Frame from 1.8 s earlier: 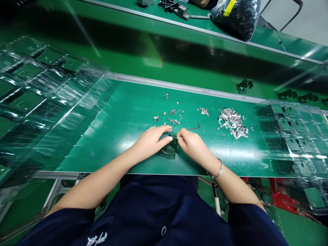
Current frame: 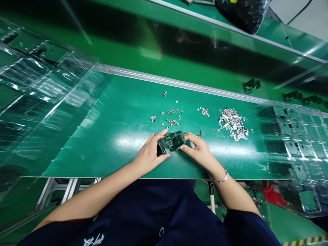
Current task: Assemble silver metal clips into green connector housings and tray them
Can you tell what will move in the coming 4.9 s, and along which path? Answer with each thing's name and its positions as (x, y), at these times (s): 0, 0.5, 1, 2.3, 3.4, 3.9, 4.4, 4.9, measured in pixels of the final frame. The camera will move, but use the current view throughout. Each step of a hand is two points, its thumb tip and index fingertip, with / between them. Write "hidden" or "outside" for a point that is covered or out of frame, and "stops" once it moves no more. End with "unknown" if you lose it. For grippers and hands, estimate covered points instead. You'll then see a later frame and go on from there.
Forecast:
green connector housing: (172, 142) (169, 150) (165, 146) (165, 150) hidden hidden (241, 85) (241, 85)
green connector housing: hidden hidden hidden hidden hidden hidden (41, 33) (172, 147)
left hand: (168, 154)/(167, 137) (167, 159)/(171, 138) (162, 155)/(166, 136) (166, 141)/(169, 140) (99, 126)/(107, 131) (43, 59)/(62, 56) (47, 58)/(36, 39) (155, 140)/(157, 127)
right hand: (180, 146)/(180, 146) (181, 153)/(172, 150) (222, 128)/(222, 127) (168, 141)/(168, 144) unknown

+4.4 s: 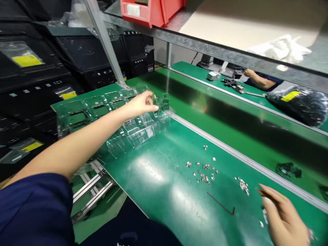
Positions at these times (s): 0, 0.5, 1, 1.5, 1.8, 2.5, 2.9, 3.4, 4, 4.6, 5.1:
green connector housing: (163, 103) (200, 208) (200, 214) (200, 214) (200, 214) (192, 211) (191, 216) (191, 218) (191, 213) (192, 211) (192, 210)
left hand: (158, 111)/(158, 103) (184, 188)/(190, 176) (203, 152)/(203, 153) (198, 194)/(201, 194) outside (192, 218)/(201, 200) (191, 225)/(200, 210) (190, 229)/(201, 211) (194, 210)/(200, 207) (192, 208)/(195, 204) (190, 199)/(194, 189)

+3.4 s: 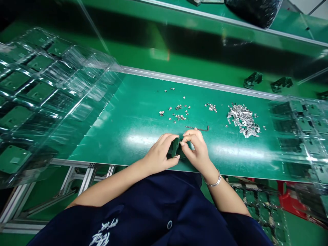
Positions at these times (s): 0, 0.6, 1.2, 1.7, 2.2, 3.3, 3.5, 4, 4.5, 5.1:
green connector housing: (174, 148) (173, 145) (175, 144) (175, 143) (175, 143) (177, 145) (178, 146) (174, 144) (174, 146) (177, 137)
silver metal clip: hidden hidden hidden hidden hidden hidden hidden (177, 136) (176, 136) (183, 132)
left hand: (176, 155)/(180, 139) (175, 142)/(180, 137) (174, 142)/(177, 139) (170, 137)/(173, 129) (170, 144)/(173, 130) (177, 149)/(179, 139) (177, 150)/(179, 139) (176, 145)/(179, 138) (174, 136)/(175, 135) (170, 145)/(173, 129)
right hand: (183, 143)/(182, 145) (180, 143)/(178, 146) (181, 141)/(177, 139) (203, 121)/(201, 122) (216, 116)/(215, 118) (183, 142)/(180, 143) (182, 141)/(179, 142) (182, 139)/(179, 141) (182, 137)/(180, 140) (188, 132)/(186, 134)

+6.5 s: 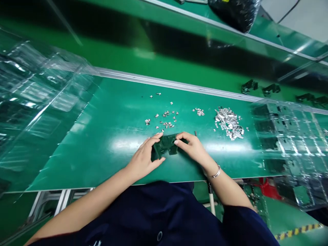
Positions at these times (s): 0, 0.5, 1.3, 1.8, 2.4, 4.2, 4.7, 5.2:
green connector housing: (167, 145) (164, 153) (168, 155) (161, 152) (162, 151) hidden hidden (236, 84)
left hand: (162, 158)/(160, 139) (160, 157)/(161, 137) (167, 157)/(170, 155) (158, 145)/(165, 139) (159, 146)/(166, 141) outside outside outside
right hand: (176, 141)/(176, 143) (216, 129)/(213, 129) (183, 158)/(182, 161) (167, 145)/(166, 146) (168, 145)/(166, 147) unknown

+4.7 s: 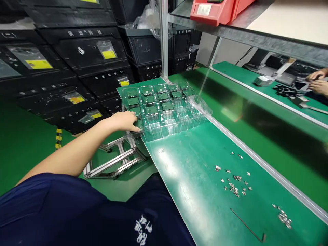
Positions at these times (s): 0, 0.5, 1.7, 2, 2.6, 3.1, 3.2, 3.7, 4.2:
green connector housing: (137, 124) (157, 123) (228, 211) (228, 211) (228, 211) (228, 211) (228, 211) (218, 214) (220, 221)
left hand: (140, 131)/(134, 126) (154, 130)/(152, 129) (238, 184)/(235, 185) outside/(220, 244) outside outside/(225, 234) (223, 232)/(229, 209) (216, 224)/(226, 211) (217, 228)/(231, 217)

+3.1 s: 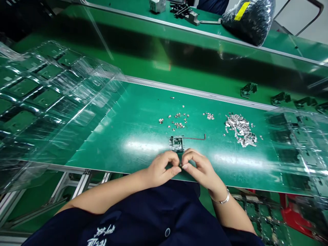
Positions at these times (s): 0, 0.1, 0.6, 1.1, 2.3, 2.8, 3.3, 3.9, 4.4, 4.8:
green connector housing: (177, 143) (177, 143) (173, 152) (175, 154) (175, 148) (171, 147) (175, 149) (178, 151) (178, 153) (175, 157)
left hand: (181, 166)/(177, 160) (180, 158)/(177, 142) (175, 158)/(177, 144) (177, 159)/(180, 146) (176, 151)/(179, 139) (173, 143)/(174, 143) (165, 141)/(166, 137) (177, 156)/(183, 144) (176, 158)/(182, 147) (175, 149)/(176, 150)
right hand: (184, 162)/(185, 165) (189, 154)/(188, 156) (181, 150)/(179, 152) (182, 149)/(181, 151) (182, 145)/(179, 143) (177, 144)/(172, 142) (226, 136)/(225, 137) (188, 152)/(188, 155) (185, 149)/(183, 151) (180, 150)/(178, 152)

